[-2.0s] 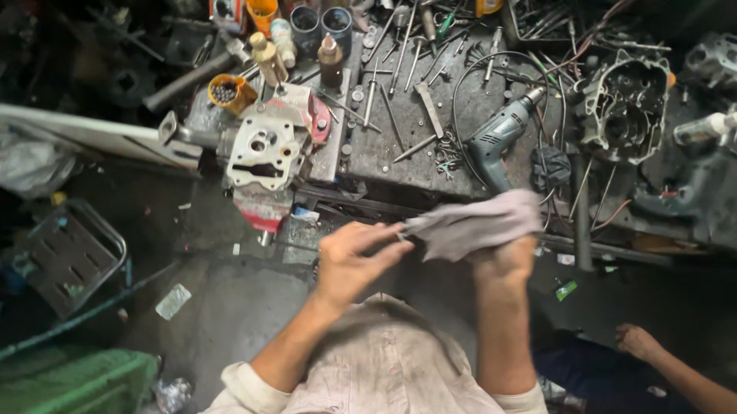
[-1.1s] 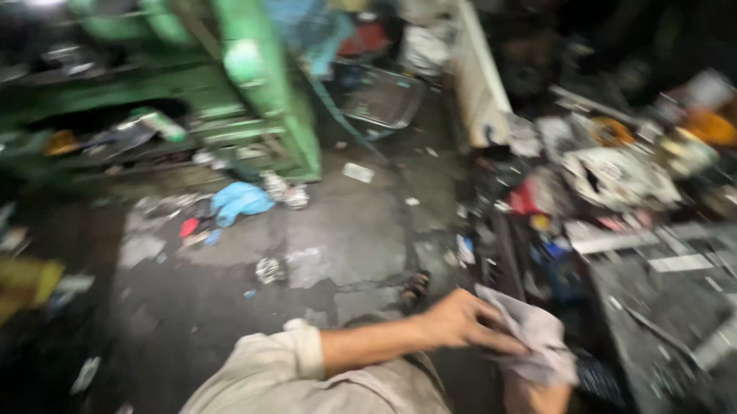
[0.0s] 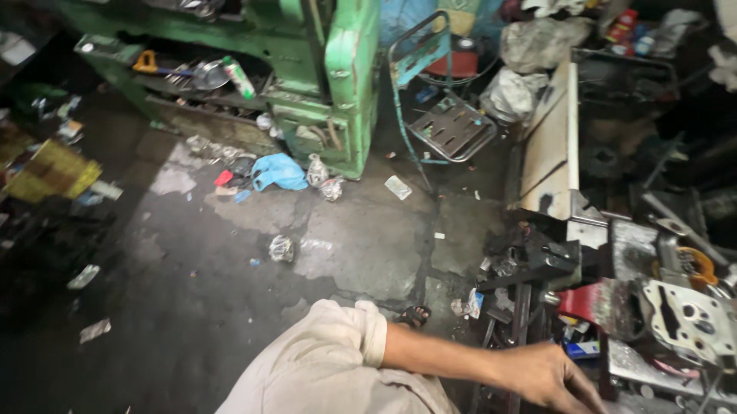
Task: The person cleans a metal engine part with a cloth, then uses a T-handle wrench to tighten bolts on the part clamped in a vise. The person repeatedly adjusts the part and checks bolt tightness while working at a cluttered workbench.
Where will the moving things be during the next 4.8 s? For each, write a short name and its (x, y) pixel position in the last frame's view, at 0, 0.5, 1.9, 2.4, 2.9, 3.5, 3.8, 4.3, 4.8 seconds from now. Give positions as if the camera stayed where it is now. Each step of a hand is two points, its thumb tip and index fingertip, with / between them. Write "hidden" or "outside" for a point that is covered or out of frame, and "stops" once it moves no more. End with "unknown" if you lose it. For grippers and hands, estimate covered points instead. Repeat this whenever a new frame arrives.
left hand: outside/(595, 411) (587, 413)/(602, 406) outside (546, 410)/outside outside outside outside outside outside
right hand: (590, 337)/(578, 319) (619, 374)/(609, 355) outside outside outside outside outside outside outside

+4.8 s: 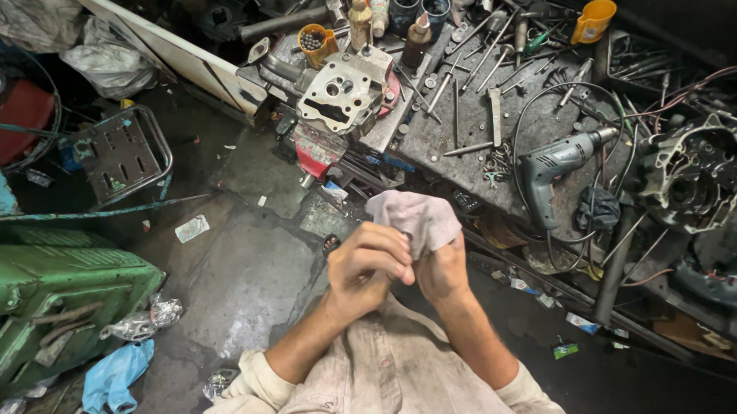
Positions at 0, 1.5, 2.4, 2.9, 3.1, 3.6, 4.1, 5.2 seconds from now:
pale pinkish-grey cloth: (419, 219) (418, 246) (389, 220) (401, 211) (409, 212) (406, 202) (402, 167) (476, 221)
thin steel engine valve: hidden (342, 249) (376, 234) (388, 240) (396, 222) (396, 197) (397, 175) hidden
left hand: (398, 259)/(395, 266) (300, 259)/(297, 262) (370, 270)/(380, 271) (382, 277)/(386, 277) (391, 246)/(389, 250) (400, 263)/(414, 263) (389, 208)/(389, 199) (384, 50)/(387, 42)
right hand: (428, 222)/(409, 207) (426, 207)/(400, 200) (394, 250)/(388, 207) (414, 225)/(405, 188) (414, 232)/(401, 194) (415, 231)/(425, 192) (393, 203)/(412, 160) (511, 272)/(472, 247)

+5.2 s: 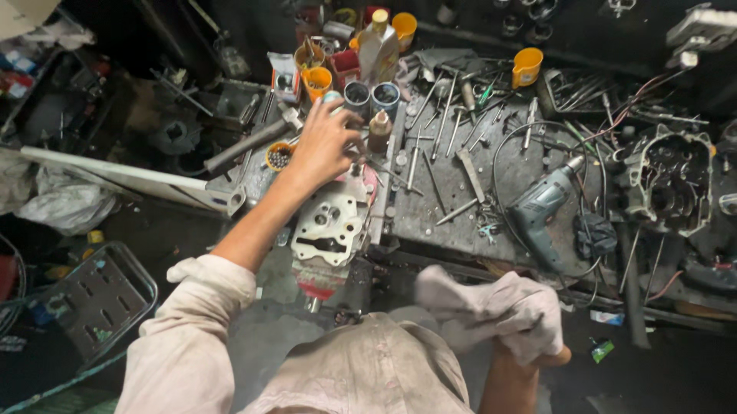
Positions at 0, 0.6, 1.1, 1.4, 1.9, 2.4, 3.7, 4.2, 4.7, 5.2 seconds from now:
pale pinkish-grey cloth: (507, 310) (438, 265) (338, 211) (352, 191) (347, 201) (391, 270) (385, 249) (403, 215) (393, 286) (384, 274)
left hand: (360, 161)/(361, 154) (352, 140)/(349, 124) (302, 191)/(304, 183) (286, 207)/(288, 205) (289, 213)/(294, 217) (310, 241)/(311, 232) (421, 303)/(420, 307) (402, 295)/(413, 285) (419, 297)/(437, 300) (399, 304)/(414, 313)
right hand: (565, 365)/(512, 338) (454, 277)/(426, 271) (349, 247)/(342, 232) (364, 201)/(328, 190) (382, 207)/(346, 204) (414, 254)/(407, 253) (379, 230)/(356, 209) (393, 185)/(372, 176) (369, 233)/(363, 218) (372, 228)/(344, 212)

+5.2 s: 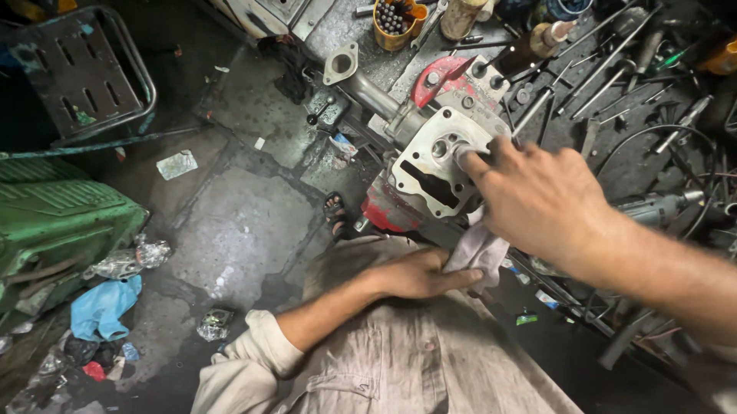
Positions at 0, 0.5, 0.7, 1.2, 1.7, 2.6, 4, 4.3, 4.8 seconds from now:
pale pinkish-grey cloth: (479, 244) (471, 221) (499, 241) (463, 281) (561, 286) (505, 231) (505, 256) (523, 189) (519, 245)
left hand: (478, 280)/(474, 284) (470, 285)/(466, 288) (441, 281)/(415, 278) (480, 323)/(468, 300) (461, 187)/(443, 202) (428, 167)/(427, 184) (440, 163)/(444, 159) (438, 151)/(438, 157) (412, 118)/(421, 142)
right hand: (508, 195)/(475, 152) (477, 179)/(462, 168) (521, 236)/(490, 228) (495, 312)/(479, 253) (576, 311)/(562, 272) (500, 199)/(505, 184) (478, 221)/(485, 217) (506, 160)/(502, 154) (539, 221)/(533, 216)

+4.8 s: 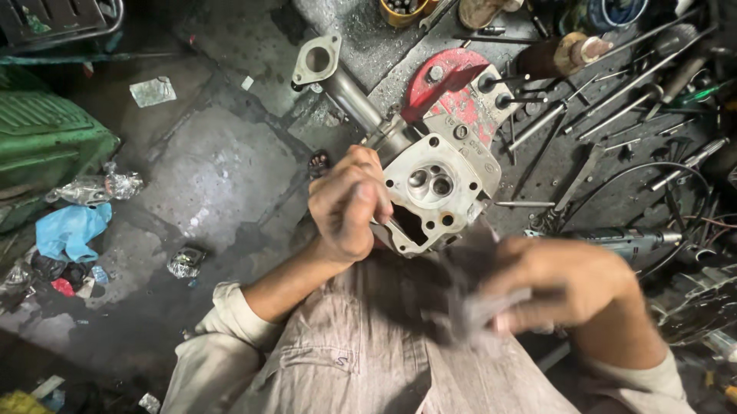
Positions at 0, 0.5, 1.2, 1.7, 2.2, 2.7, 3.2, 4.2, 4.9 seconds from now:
pale pinkish-grey cloth: (472, 297) (514, 194) (509, 153) (627, 175) (568, 149) stops
metal cylinder head with intake pipe: (432, 190) (432, 190) (432, 190) (432, 190) (432, 190) (435, 186) (450, 198) (421, 149) (505, 200)
left hand: (373, 186)/(382, 205) (373, 190)/(384, 208) (341, 271)/(355, 288) (365, 342)/(367, 338) (399, 296)/(399, 281) (391, 234)/(378, 217) (399, 230)/(374, 222) (305, 177)/(298, 175) (295, 262)/(352, 227)
right hand: (484, 311)/(483, 298) (511, 236)/(512, 201) (480, 236)/(463, 201) (521, 217)/(553, 186) (510, 216)/(507, 192) (470, 195)/(437, 168) (453, 201)/(421, 165) (409, 138)/(379, 108) (530, 205)/(491, 162)

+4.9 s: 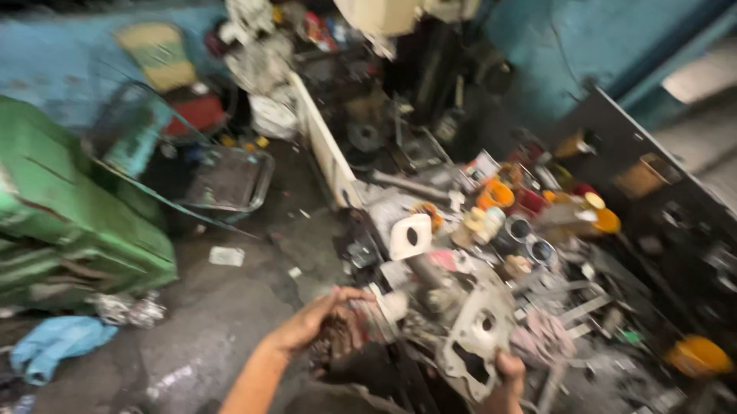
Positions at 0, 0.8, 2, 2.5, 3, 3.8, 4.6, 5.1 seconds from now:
metal cylinder head with intake pipe: (478, 334) (421, 301) (408, 308) (415, 352) (395, 379) outside outside outside
left hand: (337, 289)/(372, 299) (436, 391)/(445, 369) (377, 278)/(383, 272) (348, 320)/(393, 275) (328, 352)/(385, 315) (316, 376)/(375, 326) (304, 378)/(353, 336) (288, 387)/(329, 345)
right hand: (500, 354)/(472, 324) (415, 256)/(415, 248) (424, 407)/(431, 347) outside outside/(508, 412) outside outside outside

